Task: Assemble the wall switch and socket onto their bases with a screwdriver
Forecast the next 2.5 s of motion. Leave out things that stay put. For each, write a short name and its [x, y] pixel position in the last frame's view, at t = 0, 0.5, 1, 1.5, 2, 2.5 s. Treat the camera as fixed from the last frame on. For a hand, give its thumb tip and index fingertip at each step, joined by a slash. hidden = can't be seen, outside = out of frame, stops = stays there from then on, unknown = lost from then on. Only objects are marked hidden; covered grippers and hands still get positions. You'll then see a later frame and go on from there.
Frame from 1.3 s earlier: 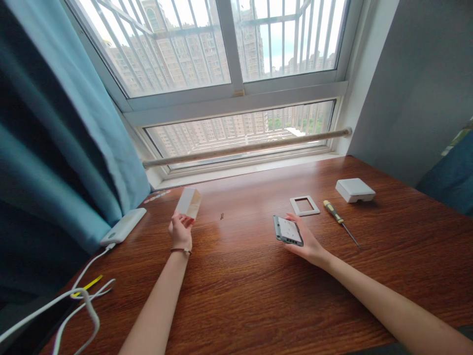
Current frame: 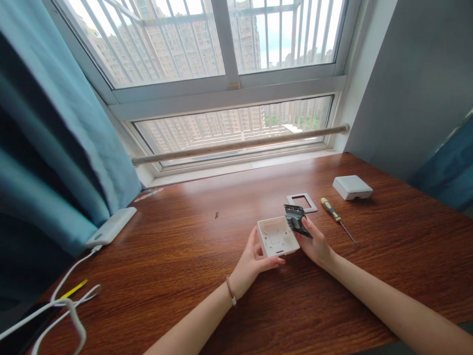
white open mounting base box: [278, 238] [280, 241] [281, 244] [276, 247] [281, 248] [281, 247]
white socket module with gray frame: [297, 220] [293, 220] [292, 222] [286, 230] [280, 242] [280, 238]
right hand: [302, 217]/[293, 214] [296, 222]/[293, 211] [288, 230]/[292, 211] [283, 250]/[289, 210] [284, 268]/[281, 216] [291, 255]/[290, 205]

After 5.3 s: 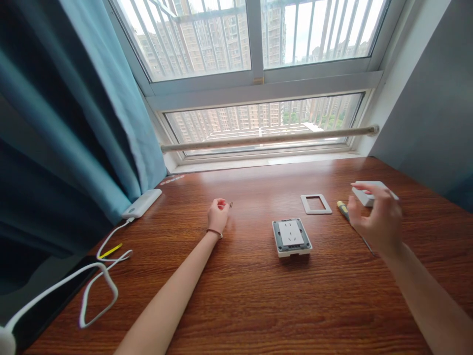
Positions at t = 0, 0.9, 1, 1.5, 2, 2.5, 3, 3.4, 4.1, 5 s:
yellow and black screwdriver: [347, 216] [348, 218] [347, 218] [348, 214] [304, 188] [299, 198] [298, 200] [299, 200] [298, 202] [286, 207]
small dark screw: [231, 205] [229, 205] [229, 205] [251, 204] [278, 227] [281, 229] [280, 231] [281, 231] [282, 231] hidden
left hand: [228, 205]/[227, 202] [228, 207]/[227, 207] [228, 206]/[227, 208] [252, 206]/[252, 201] [278, 227]/[281, 229] [280, 232]/[281, 234] [280, 232]/[280, 233] [281, 233]/[281, 234] [282, 233]/[281, 234] [287, 212]/[285, 200]
right hand: [349, 201]/[350, 188] [342, 209]/[350, 207] [340, 209]/[348, 208] [346, 201]/[343, 204] [311, 175]/[311, 172] [302, 193]/[305, 188] [300, 196]/[304, 190] [299, 198]/[304, 191] [297, 202]/[301, 193] [282, 209]/[289, 195]

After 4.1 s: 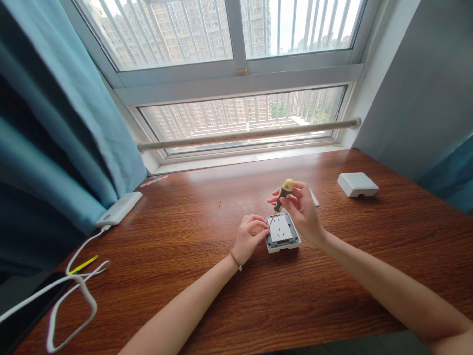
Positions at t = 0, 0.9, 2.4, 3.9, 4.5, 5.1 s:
yellow and black screwdriver: [281, 200] [270, 204] [257, 205] [263, 211] [261, 211] [259, 213]
left hand: [270, 230]/[269, 231] [273, 209]/[271, 197] [265, 209]/[258, 201] [274, 218]/[269, 197] [271, 217]/[269, 191] [273, 216]/[266, 192]
right hand: [282, 199]/[287, 190] [268, 207]/[275, 192] [283, 251]/[275, 213] stops

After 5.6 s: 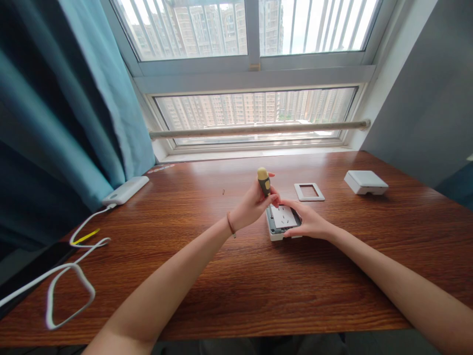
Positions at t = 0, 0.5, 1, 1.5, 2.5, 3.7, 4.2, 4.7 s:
left hand: [281, 196]/[276, 179] [283, 199]/[279, 180] [279, 195]/[275, 177] [278, 194]/[274, 176] [277, 193]/[274, 176] [277, 198]/[272, 188] [275, 196]/[275, 188] [276, 192]/[275, 183]
right hand: [286, 237]/[278, 202] [288, 236]/[280, 204] [282, 235]/[279, 202] [282, 234]/[278, 202] [281, 235]/[277, 203] [278, 234]/[273, 204] [270, 234]/[269, 205] [270, 234]/[269, 205]

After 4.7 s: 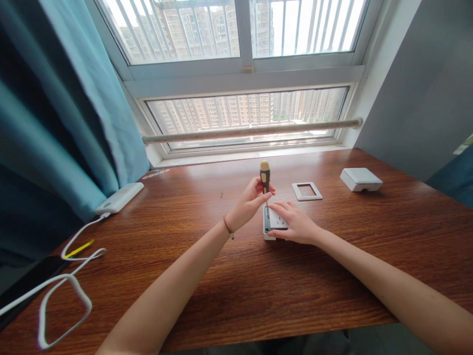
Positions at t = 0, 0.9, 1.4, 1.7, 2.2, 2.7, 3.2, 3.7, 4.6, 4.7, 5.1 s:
yellow and black screwdriver: [266, 188] [256, 191] [260, 190] [265, 190] [258, 193] [263, 191] [262, 189] [264, 192] [258, 190] [257, 190] [261, 197]
left hand: [275, 193]/[273, 185] [271, 190]/[265, 192] [271, 195]/[268, 175] [275, 197]/[269, 182] [277, 197]/[266, 191] [274, 197]/[271, 176] [274, 192]/[268, 183] [276, 201]/[272, 193] [273, 192]/[262, 195] [272, 192]/[261, 195] [269, 194]/[262, 202]

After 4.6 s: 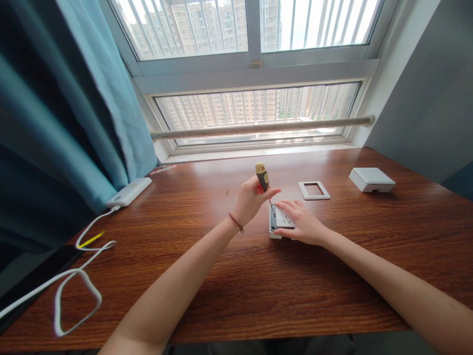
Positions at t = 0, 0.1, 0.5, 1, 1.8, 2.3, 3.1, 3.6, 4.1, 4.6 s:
yellow and black screwdriver: [265, 187] [264, 188] [268, 195] [267, 193] [266, 191] [275, 201] [273, 196] [270, 195] [268, 194] [266, 194]
left hand: [280, 190]/[269, 192] [279, 190]/[268, 193] [276, 192]/[269, 200] [277, 191]/[270, 199] [275, 190]/[268, 197] [291, 202]/[274, 206] [285, 197]/[273, 202] [284, 197]/[273, 203] [282, 195]/[272, 201] [283, 195]/[265, 201]

